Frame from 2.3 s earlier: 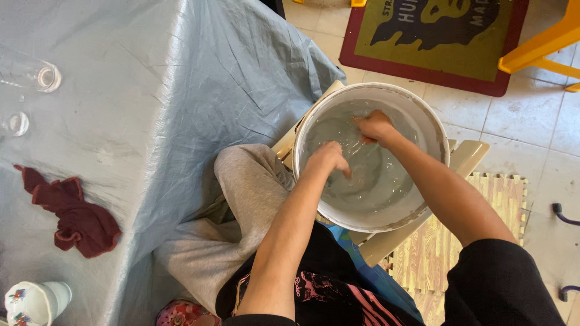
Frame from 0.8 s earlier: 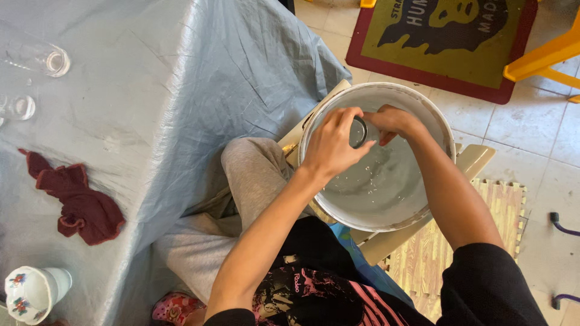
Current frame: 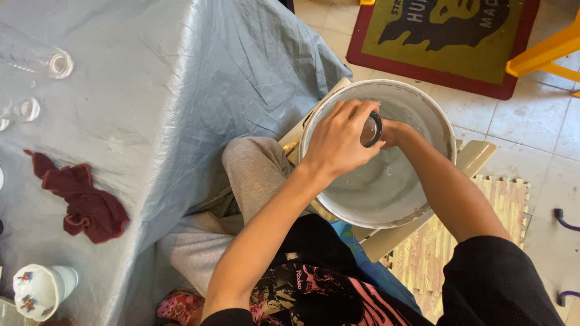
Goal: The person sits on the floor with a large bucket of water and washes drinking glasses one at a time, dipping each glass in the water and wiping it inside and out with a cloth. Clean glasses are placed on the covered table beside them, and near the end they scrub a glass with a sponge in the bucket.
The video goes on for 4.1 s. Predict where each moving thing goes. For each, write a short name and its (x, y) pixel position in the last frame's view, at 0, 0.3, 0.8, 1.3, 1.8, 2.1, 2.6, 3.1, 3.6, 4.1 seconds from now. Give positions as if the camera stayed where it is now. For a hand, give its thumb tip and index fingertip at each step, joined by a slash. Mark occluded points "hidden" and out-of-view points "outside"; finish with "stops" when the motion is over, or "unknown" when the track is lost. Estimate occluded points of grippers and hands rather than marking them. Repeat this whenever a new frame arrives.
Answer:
tall clear curved drinking glass: (367, 131) (365, 130) (370, 139) (375, 140) (369, 131) (361, 125) (354, 126) (353, 124) (356, 130) (374, 125)
left hand: (380, 143)/(376, 109) (379, 144)/(373, 108) (378, 154)/(375, 124) (367, 149)/(372, 134) (360, 151)/(366, 122) (354, 151)/(358, 118) (346, 150)/(355, 114) (369, 131)/(344, 112) (378, 142)/(355, 115) (394, 142)/(388, 103)
right hand: (355, 140)/(347, 129) (352, 116)/(348, 124) (359, 131)/(355, 128) (363, 135)/(372, 131) (365, 120)/(377, 122) (357, 119)/(367, 108) (355, 123)/(364, 110) (359, 122)/(363, 110) (357, 115)/(358, 107) (365, 117)/(359, 106)

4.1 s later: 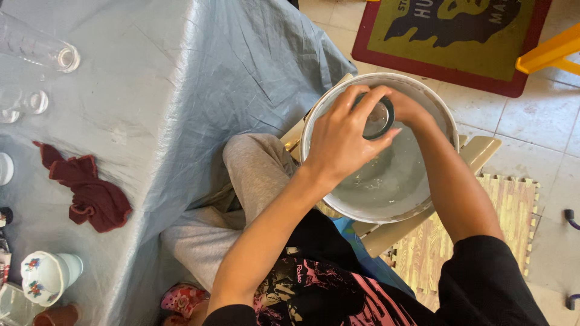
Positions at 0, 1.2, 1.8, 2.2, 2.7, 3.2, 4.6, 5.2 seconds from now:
tall clear curved drinking glass: (375, 119) (398, 135) (392, 141) (387, 142) (386, 145) (377, 140) (400, 156) (424, 163)
maroon cloth: (89, 188) (89, 188) (89, 188) (89, 188) (89, 188) (89, 188) (89, 188) (291, 134)
left hand: (393, 133)/(387, 93) (340, 140)/(344, 137) (325, 145)/(336, 131) (318, 143)/(327, 133) (323, 143)/(331, 134) (322, 144)/(330, 131) (110, 156)/(70, 148) (267, 147)/(257, 139)
right hand: (367, 112)/(362, 101) (374, 145)/(397, 116) (369, 151)/(390, 125) (362, 147)/(384, 120) (360, 142)/(380, 119) (354, 139)/(379, 116) (377, 157)/(401, 139) (397, 169)/(448, 147)

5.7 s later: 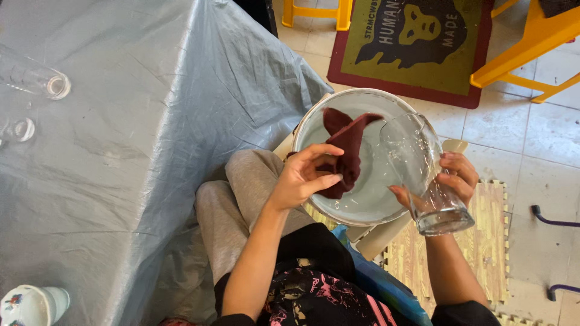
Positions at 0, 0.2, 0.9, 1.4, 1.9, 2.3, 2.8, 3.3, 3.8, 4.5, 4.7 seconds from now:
tall clear curved drinking glass: (424, 174) (426, 177) (415, 174) (407, 173) (392, 139) (403, 112) (400, 113) (376, 112) (368, 134) (306, 103) (316, 111)
maroon cloth: (343, 149) (331, 167) (278, 118) (274, 95) (307, 97) (348, 151) (378, 141) (331, 154) (360, 183) (342, 164) (326, 167)
left hand: (337, 178)/(340, 154) (341, 169)/(338, 154) (281, 87)/(294, 34) (273, 43)/(281, 22) (285, 58)/(312, 67) (327, 155)/(346, 109) (387, 159)/(348, 121) (344, 195)/(343, 142) (374, 210)/(373, 157) (292, 144)/(313, 132) (292, 143)/(321, 133)
right hand: (390, 190)/(442, 177) (385, 191)/(442, 180) (382, 187)/(432, 171) (374, 187)/(415, 176) (364, 156)/(378, 160) (361, 140)/(352, 144) (350, 140)/(388, 123) (350, 158)/(340, 148) (404, 154)/(390, 132) (397, 181)/(398, 165) (361, 206)/(374, 165)

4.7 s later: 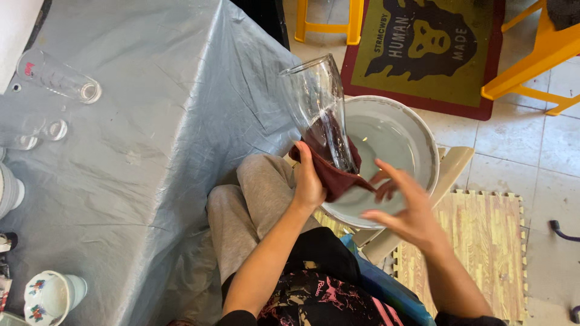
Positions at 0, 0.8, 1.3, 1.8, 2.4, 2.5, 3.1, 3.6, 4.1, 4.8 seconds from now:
tall clear curved drinking glass: (322, 115) (327, 118) (310, 128) (315, 122) (358, 124) (363, 119) (377, 87) (357, 95) (287, 133) (308, 164)
maroon cloth: (331, 168) (325, 154) (323, 172) (316, 164) (320, 195) (324, 187) (333, 161) (349, 163) (323, 173) (284, 149)
left hand: (298, 144)/(326, 136) (299, 148)/(345, 141) (316, 163)/(325, 150) (333, 199)/(343, 178) (342, 241)/(328, 236) (357, 260)/(335, 238) (376, 239)/(381, 178) (356, 177)/(353, 144) (315, 166)/(283, 120) (252, 135)/(255, 91)
right hand: (363, 205)/(376, 165) (320, 193)/(319, 171) (348, 191)/(359, 174) (341, 186)/(364, 144) (385, 197)/(377, 148) (379, 202)/(380, 149) (401, 175)/(366, 140) (378, 167)/(350, 147) (327, 197)/(336, 150) (362, 200)/(346, 177)

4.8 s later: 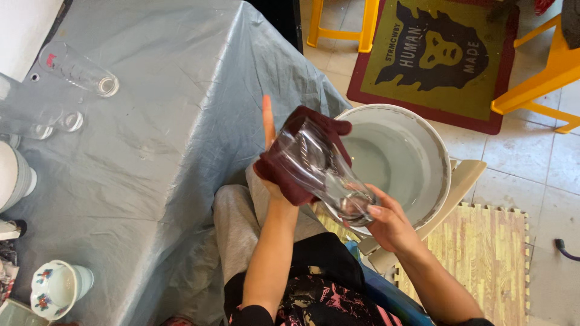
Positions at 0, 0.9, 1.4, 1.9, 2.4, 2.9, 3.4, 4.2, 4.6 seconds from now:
tall clear curved drinking glass: (322, 169) (323, 151) (347, 182) (360, 185) (381, 199) (370, 203) (360, 219) (354, 220) (362, 212)
maroon cloth: (300, 154) (322, 159) (298, 135) (358, 57) (363, 183) (355, 187) (364, 217) (358, 225) (337, 205)
left hand: (272, 138)/(274, 95) (290, 147)/(327, 113) (279, 106)/(317, 90) (208, 28)/outside (364, 200)/(372, 164) (366, 219)/(394, 159) (319, 276)/(341, 232) (319, 224)/(327, 227) (307, 194)/(326, 186)
right hand: (373, 209)/(356, 185) (364, 202)/(358, 170) (405, 214)/(379, 193) (404, 223)/(376, 197) (417, 235)/(388, 203) (410, 235)/(394, 199) (415, 238)/(389, 208) (398, 243)/(392, 242) (396, 251)/(411, 223)

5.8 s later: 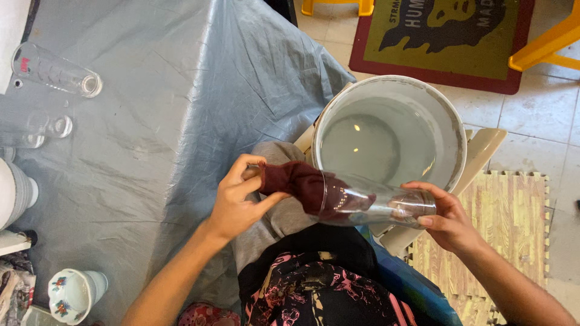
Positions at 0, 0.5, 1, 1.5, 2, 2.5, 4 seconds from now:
tall clear curved drinking glass: (373, 202) (352, 218) (345, 242) (350, 235) (349, 216) (249, 131) outside
maroon cloth: (310, 188) (355, 220) (353, 242) (353, 236) (237, 178) (213, 165) (73, 132)
left hand: (283, 198)/(277, 184) (275, 250)/(328, 199) (302, 294)/(347, 243) (320, 276)/(325, 254) (201, 156)/(185, 159) (191, 141)/(201, 124) (54, 110)/(29, 92)
right hand: (421, 220)/(406, 188) (402, 247)/(401, 204) (395, 264)/(392, 243) (396, 256)/(401, 238) (392, 239)/(409, 203) (286, 169)/(286, 136) outside

